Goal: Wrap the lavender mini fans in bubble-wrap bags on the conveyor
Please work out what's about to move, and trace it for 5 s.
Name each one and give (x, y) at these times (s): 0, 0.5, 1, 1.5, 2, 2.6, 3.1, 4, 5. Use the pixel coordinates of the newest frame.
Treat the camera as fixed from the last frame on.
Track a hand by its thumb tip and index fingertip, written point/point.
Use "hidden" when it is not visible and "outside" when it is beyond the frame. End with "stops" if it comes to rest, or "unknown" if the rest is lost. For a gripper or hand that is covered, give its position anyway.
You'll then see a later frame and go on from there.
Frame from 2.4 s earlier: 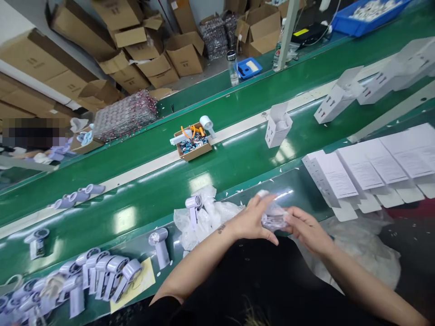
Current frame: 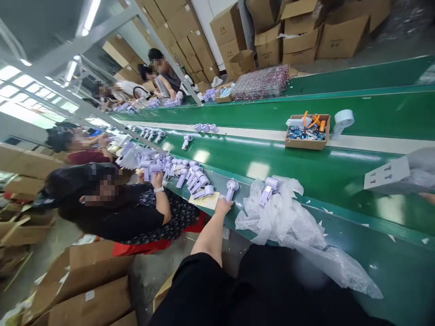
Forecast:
lavender mini fan: (231, 189) (362, 239) outside (403, 305) (418, 318) (426, 325) (415, 309) outside outside
bubble-wrap bag: (347, 270) (337, 268) (375, 266) (368, 252) (367, 237) (367, 233) (378, 270) (388, 282) (425, 257)
white product box: outside outside outside outside outside outside outside outside (424, 250)
left hand: (232, 199)/(228, 198) (333, 260)/(327, 252) (369, 261)/(362, 256) (366, 254)/(368, 257) (389, 263)/(398, 271) (362, 260)/(379, 269) (406, 271)/(399, 270) (414, 283)/(405, 265) (429, 259)/(428, 246)

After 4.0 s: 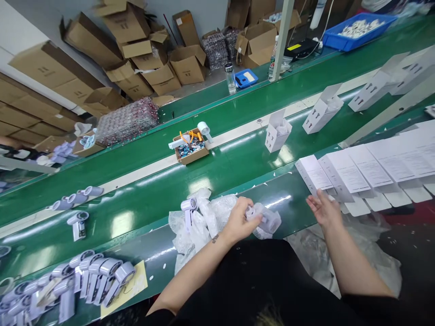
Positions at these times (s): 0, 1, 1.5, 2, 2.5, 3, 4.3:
lavender mini fan: (262, 218) (266, 196) hidden hidden hidden hidden hidden
bubble-wrap bag: (265, 221) (268, 192) hidden hidden hidden hidden hidden
white product box: (313, 177) (266, 189) (254, 176) (236, 151) (268, 141) stops
lavender mini fan: hidden hidden (142, 251) (149, 246) (232, 207) (286, 242) (254, 236)
bubble-wrap bag: hidden (263, 229) (263, 229) (263, 229) (263, 229) (268, 219) (255, 209)
left hand: (261, 216)/(255, 209) (259, 198)/(257, 190) (253, 222)/(249, 211) (158, 253)/(149, 255) (239, 216)/(241, 219) (261, 220)/(263, 222) (256, 222)/(252, 212)
right hand: (311, 190)/(317, 194) (262, 207)/(266, 196) (260, 189)/(261, 175) (254, 155)/(251, 152) (248, 196)/(243, 197) (286, 233)/(284, 226) (256, 224)/(267, 212)

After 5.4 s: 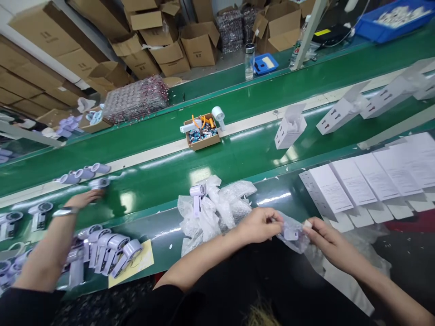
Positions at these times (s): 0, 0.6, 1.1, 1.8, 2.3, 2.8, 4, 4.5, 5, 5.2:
lavender mini fan: (291, 233) (273, 214) (264, 190) hidden hidden hidden hidden hidden hidden hidden
bubble-wrap bag: (292, 234) (266, 211) (258, 182) hidden hidden hidden hidden hidden hidden hidden
white product box: (318, 193) (324, 191) (274, 197) (274, 196) (260, 152) (245, 141) stops
pile of bubble-wrap bags: (212, 212) (212, 212) (212, 212) (212, 212) (212, 212) (212, 212) (186, 229) (220, 213) (209, 213) (203, 217)
left hand: (284, 227)/(283, 221) (254, 203)/(253, 207) (241, 191)/(238, 186) (287, 214)/(281, 203) (210, 248)/(194, 237) (208, 238)/(211, 233) (179, 245)/(184, 237) (221, 223)/(216, 212) (220, 223)/(221, 215) (199, 207)/(200, 206)
right hand: (303, 229)/(304, 236) (326, 204)/(320, 211) (280, 185)/(276, 179) (278, 214)/(280, 198) (265, 162)/(271, 147) (247, 173)/(248, 159) unknown

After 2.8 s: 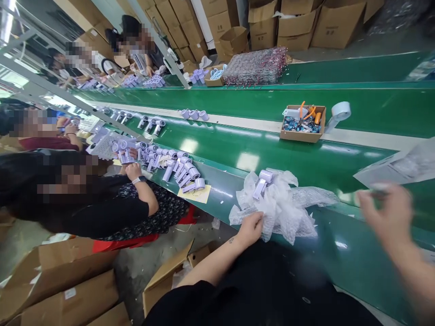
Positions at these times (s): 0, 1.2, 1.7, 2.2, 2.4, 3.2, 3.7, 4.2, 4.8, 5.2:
lavender mini fan: (262, 183) (262, 183) (262, 183) (262, 183) (263, 180) (255, 187) (270, 204) stops
pile of bubble-wrap bags: (279, 208) (263, 204) (284, 209) (300, 208) (281, 205) (272, 210) stops
bubble-wrap bag: (316, 197) (316, 197) (316, 197) (316, 197) (316, 197) (316, 197) (316, 197) (298, 185) (324, 249) (309, 251)
bubble-wrap bag: hidden hidden hidden hidden hidden (283, 178) (283, 178) (283, 178) (283, 178) (357, 209)
left hand: (264, 221)/(267, 219) (245, 209)/(252, 207) (278, 218)/(275, 204) (275, 217)/(278, 209) (264, 190)/(262, 189) (257, 191)/(256, 187) (266, 214)/(265, 200) (294, 196)/(290, 172) (305, 237)/(297, 240) (291, 239)/(292, 236)

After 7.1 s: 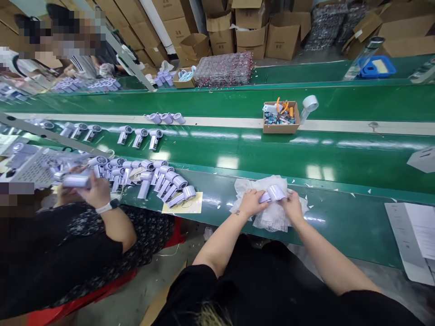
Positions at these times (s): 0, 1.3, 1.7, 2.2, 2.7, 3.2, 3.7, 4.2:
pile of bubble-wrap bags: (270, 206) (273, 218) (273, 212) (273, 214) (272, 208) (277, 208) stops
lavender mini fan: hidden hidden hidden hidden (217, 190) (217, 190) (218, 186) (264, 212)
bubble-wrap bag: hidden hidden hidden hidden (288, 221) (218, 217) (172, 227) (231, 186)
left hand: (269, 205)/(266, 193) (268, 220)/(267, 214) (298, 251)/(281, 217) (277, 230)/(275, 221) (257, 224)/(259, 218) (206, 233)/(209, 226) (170, 239)/(180, 229) (231, 200)/(234, 197)
right hand: (282, 197)/(290, 192) (288, 202)/(289, 187) (294, 198)/(296, 191) (297, 202)/(295, 201) (300, 202)/(298, 194) (232, 197)/(238, 194) (214, 191)/(225, 177) (264, 229)/(269, 203)

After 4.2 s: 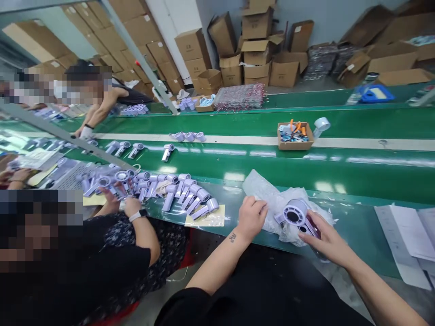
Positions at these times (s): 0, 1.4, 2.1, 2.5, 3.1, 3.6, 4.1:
lavender mini fan: (299, 218) (402, 279) outside (370, 226) (339, 202) (332, 201) (373, 208)
bubble-wrap bag: (264, 195) (376, 210) outside (365, 223) (334, 200) (327, 198) (361, 202)
white product box: (398, 237) (398, 237) (398, 237) (394, 225) (360, 199) (321, 185) (350, 219)
left hand: (265, 207)/(267, 205) (389, 257)/(393, 258) outside/(425, 251) (347, 208)/(343, 209) (320, 185)/(313, 190) (313, 187)/(307, 190) (355, 190)/(338, 190)
right hand: (303, 235)/(301, 211) (397, 256)/(395, 254) outside (424, 276)/(394, 253) (369, 220)/(349, 203) (357, 204)/(344, 186) (386, 234)/(379, 222)

